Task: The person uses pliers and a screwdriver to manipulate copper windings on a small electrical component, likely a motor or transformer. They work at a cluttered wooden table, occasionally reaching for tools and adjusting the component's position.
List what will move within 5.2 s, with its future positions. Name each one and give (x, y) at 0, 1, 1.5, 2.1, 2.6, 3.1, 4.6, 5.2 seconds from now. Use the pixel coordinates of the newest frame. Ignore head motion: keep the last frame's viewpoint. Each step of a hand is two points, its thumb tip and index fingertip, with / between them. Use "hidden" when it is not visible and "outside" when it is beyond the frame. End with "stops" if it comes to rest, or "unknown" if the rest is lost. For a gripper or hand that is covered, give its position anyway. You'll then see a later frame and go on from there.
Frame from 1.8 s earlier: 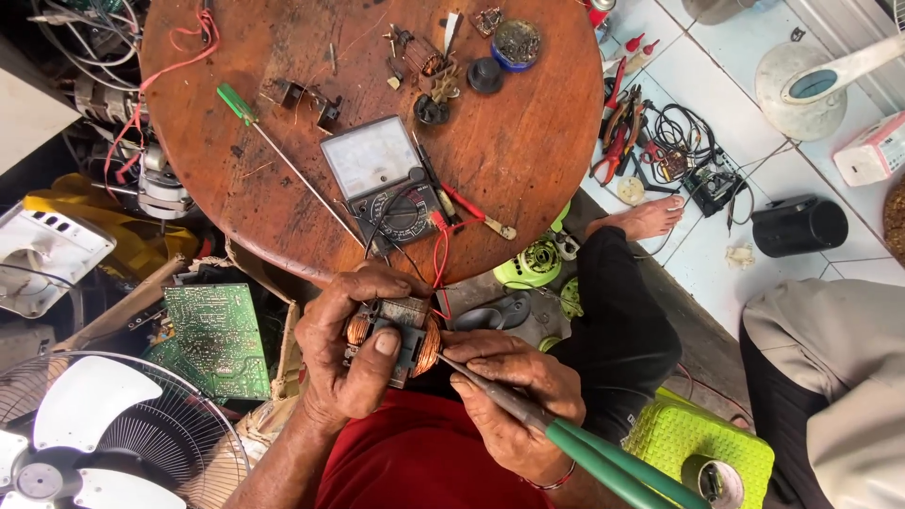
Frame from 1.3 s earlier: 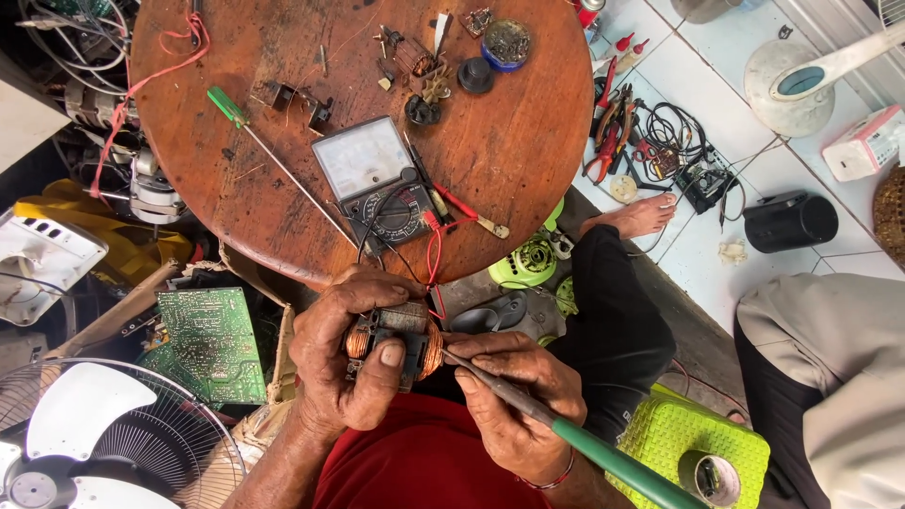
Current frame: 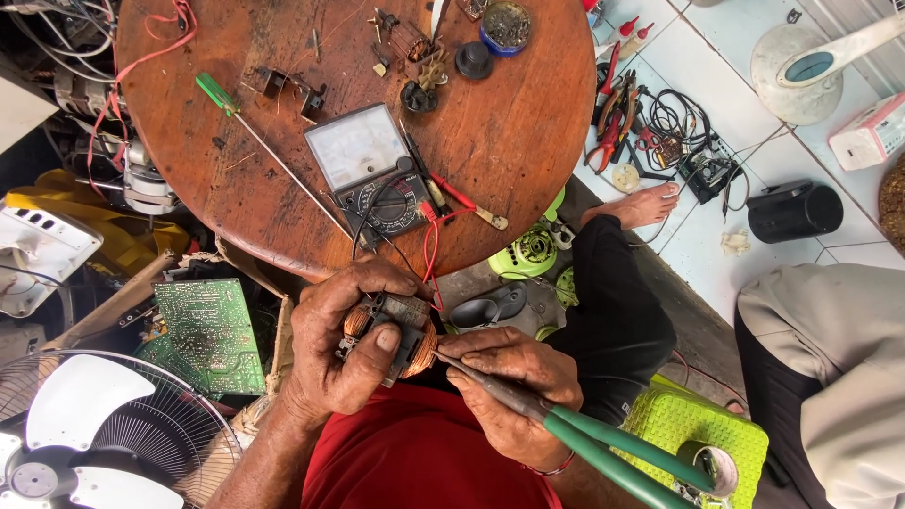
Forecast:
motor stator with copper windings: (390, 336) (405, 194) (499, 225) (548, 279) (558, 282) (551, 285) (565, 293) (563, 292)
green-handled pliers: (554, 417) (693, 479) outside (772, 400) (738, 397) (714, 388) (717, 417) (737, 425)
left hand: (391, 328)/(412, 293) (360, 159)/(366, 142) (433, 166)/(474, 189) (536, 203)/(584, 220) (535, 221)/(579, 225) (530, 228)/(564, 234) (547, 253)/(562, 227) (555, 269)/(551, 230)
right hand: (447, 373)/(460, 364) (647, 208)/(663, 196) (706, 455)/(745, 453) (650, 334)/(638, 316) (644, 322)/(643, 308) (621, 321)/(616, 307) (638, 337)/(634, 322) (647, 348)/(648, 333)

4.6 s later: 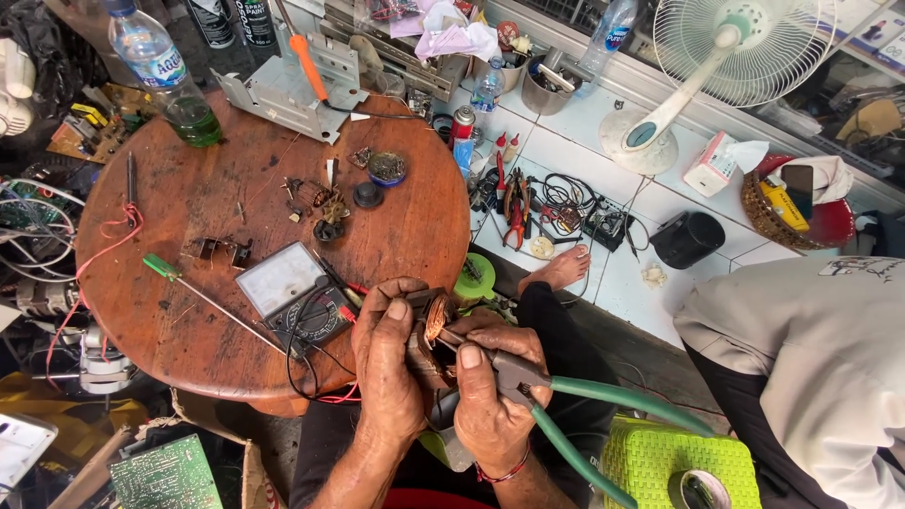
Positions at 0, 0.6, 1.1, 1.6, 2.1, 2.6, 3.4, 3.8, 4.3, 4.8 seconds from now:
motor stator with copper windings: (430, 336) (420, 335) (412, 332) (410, 334) (405, 335) (408, 340) (431, 349) (480, 336) (475, 341) (460, 337)
green-handled pliers: (544, 392) (549, 390) (546, 388) (542, 393) (538, 400) (540, 407) (553, 421) (606, 352) (593, 381) (587, 316)
left hand: (401, 309)/(419, 291) (401, 317)/(406, 294) (397, 323)/(397, 296) (394, 327)/(395, 299) (391, 328)/(392, 298) (393, 333)/(394, 303) (390, 373)/(404, 313) (507, 363)/(490, 286) (509, 361)/(491, 313) (492, 369)/(455, 311)
right hand: (472, 349)/(473, 341) (473, 353)/(477, 344) (470, 353)/(473, 350) (467, 358)/(469, 351) (461, 360)/(466, 353) (461, 365)/(467, 357) (503, 371)/(504, 361) (559, 317)/(549, 318) (528, 341)/(537, 332) (502, 309)/(504, 317)

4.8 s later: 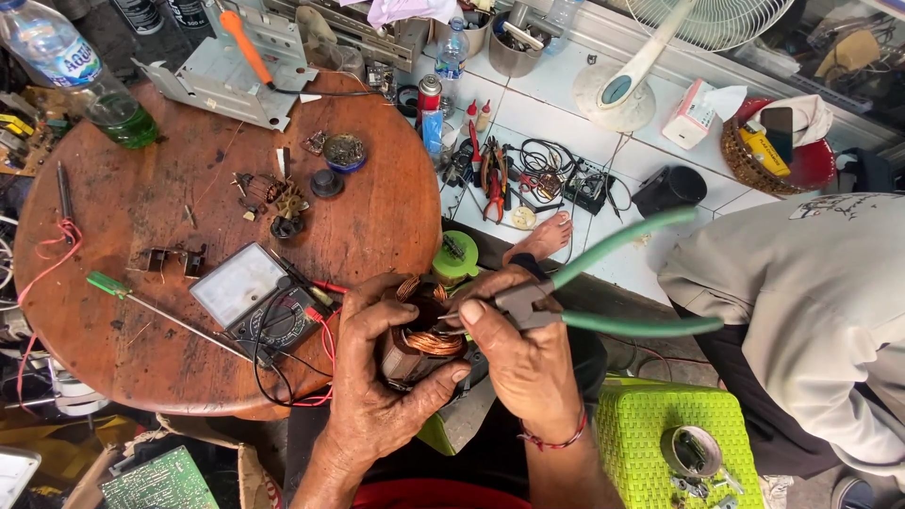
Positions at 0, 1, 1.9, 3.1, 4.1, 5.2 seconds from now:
motor stator with copper windings: (421, 339) (428, 357) (413, 333) (414, 344) (416, 352) (415, 353)
green-handled pliers: (557, 301) (565, 317) (563, 372) (559, 330) (558, 324) (553, 324)
left hand: (459, 369)/(413, 312) (470, 390)/(415, 337) (452, 352)/(402, 317) (460, 365)/(409, 328) (462, 370)/(412, 336) (465, 381)/(413, 336)
right hand: (466, 303)/(470, 310) (469, 342)/(472, 342) (475, 339)/(478, 328) (457, 342)/(452, 335) (456, 356)/(461, 349) (470, 355)/(463, 346)

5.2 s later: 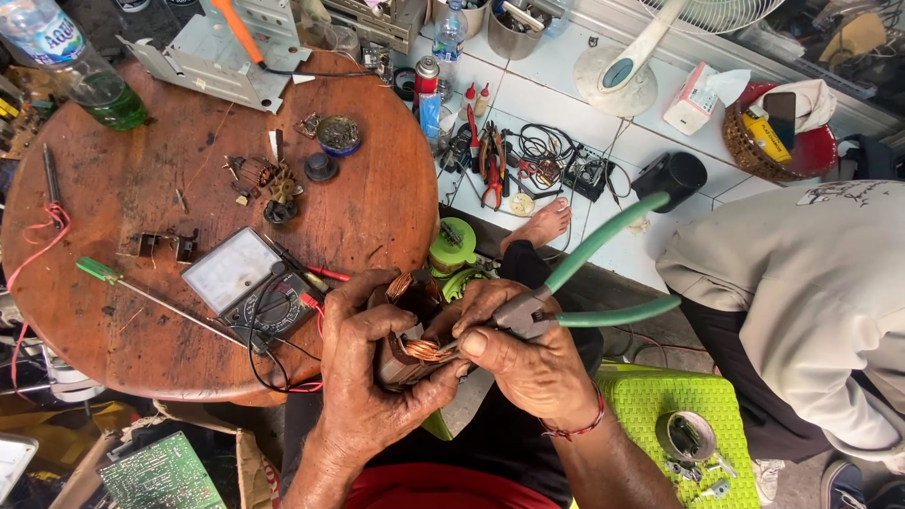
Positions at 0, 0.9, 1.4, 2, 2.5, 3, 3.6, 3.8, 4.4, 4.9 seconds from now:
motor stator with copper windings: (410, 336) (410, 336) (416, 342) (413, 346) (407, 343) (415, 344) (419, 347) stops
green-handled pliers: (552, 307) (573, 347) (572, 391) (565, 400) (521, 432) (567, 399) (562, 412) (564, 410) (575, 411) (571, 404)
left hand: (461, 365)/(408, 319) (459, 360)/(405, 319) (460, 352)/(406, 319) (464, 354)/(403, 327) (455, 358)/(394, 330) (463, 352)/(403, 329) (474, 369)/(406, 332) stops
right hand: (466, 338)/(460, 330) (478, 347)/(477, 335) (475, 349)/(481, 335) (479, 353)/(486, 341) (455, 363)/(465, 347) (479, 356)/(484, 337) (472, 371)/(481, 356) (475, 378)/(485, 358) (500, 369)/(497, 359) (488, 363)/(484, 354)

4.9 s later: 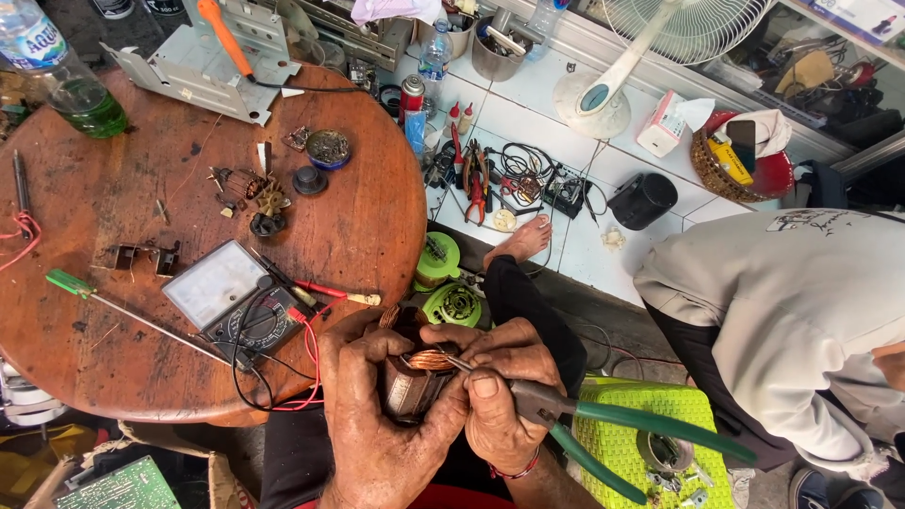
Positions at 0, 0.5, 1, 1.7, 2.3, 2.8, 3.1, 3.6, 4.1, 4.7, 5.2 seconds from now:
motor stator with copper windings: (417, 368) (414, 368) (417, 369) (412, 367) (399, 364) (416, 383) (397, 374) (392, 370) (383, 369) (375, 362) (367, 356)
green-handled pliers: (566, 416) (568, 394) (571, 402) (564, 405) (530, 448) (559, 463) (563, 461) (537, 456) (526, 459) (498, 428) (514, 405)
left hand: (464, 379)/(406, 351) (462, 378)/(403, 355) (464, 382)/(406, 356) (458, 378)/(401, 353) (437, 382)/(387, 351) (464, 397)/(411, 357) (446, 389)/(381, 358) (436, 386)/(376, 355) (424, 394)/(374, 355) (417, 373)/(368, 352) (412, 374)/(361, 345)
right hand: (485, 377)/(480, 368) (480, 367)/(475, 366) (492, 373)/(481, 370) (484, 377)/(473, 370) (441, 415)/(445, 393) (483, 429)/(479, 398) (472, 414)/(485, 396) (442, 406)/(455, 385) (427, 421)/(438, 389) (420, 409)/(426, 373) (415, 384)/(431, 367)

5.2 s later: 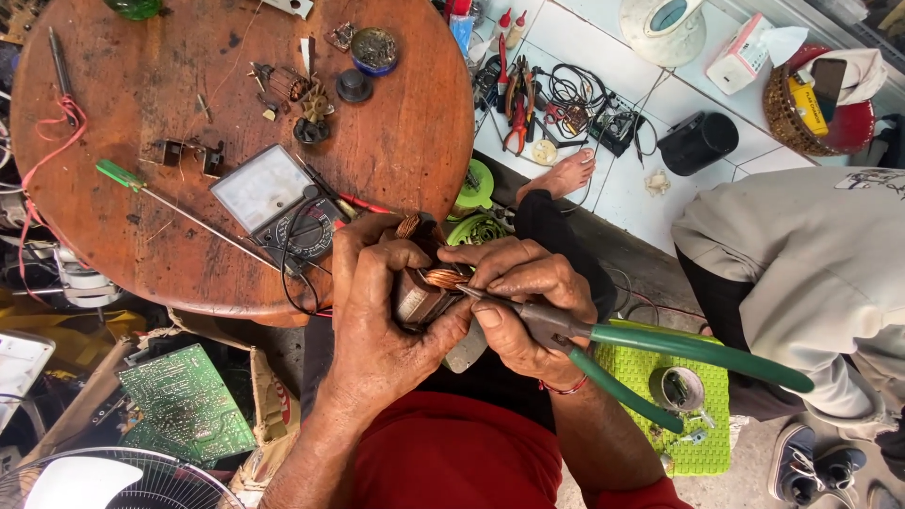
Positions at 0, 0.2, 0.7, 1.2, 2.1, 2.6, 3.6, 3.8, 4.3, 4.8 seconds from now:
motor stator with copper windings: (428, 276) (426, 275) (418, 276) (412, 275) (418, 265) (416, 263) (415, 260) (413, 260) (301, 237) (347, 236)
green-handled pliers: (583, 338) (580, 344) (578, 347) (573, 297) (566, 346) (526, 362) (557, 337) (554, 338) (491, 302) (490, 316)
left hand: (472, 298)/(423, 264) (467, 296)/(420, 263) (458, 294)/(412, 261) (455, 288)/(406, 257) (460, 290)/(413, 257) (455, 291)/(410, 254) (451, 284)/(408, 249) (447, 282)/(404, 248) (304, 224)/(274, 203) (348, 237)/(339, 212)
right hand: (482, 307)/(498, 292) (477, 298)/(495, 293) (470, 299)/(492, 293) (463, 284)/(477, 286) (459, 301)/(485, 292) (436, 314)/(466, 298) (479, 305)/(490, 282) (472, 303)/(485, 283) (461, 296)/(470, 283) (469, 325)/(469, 295)

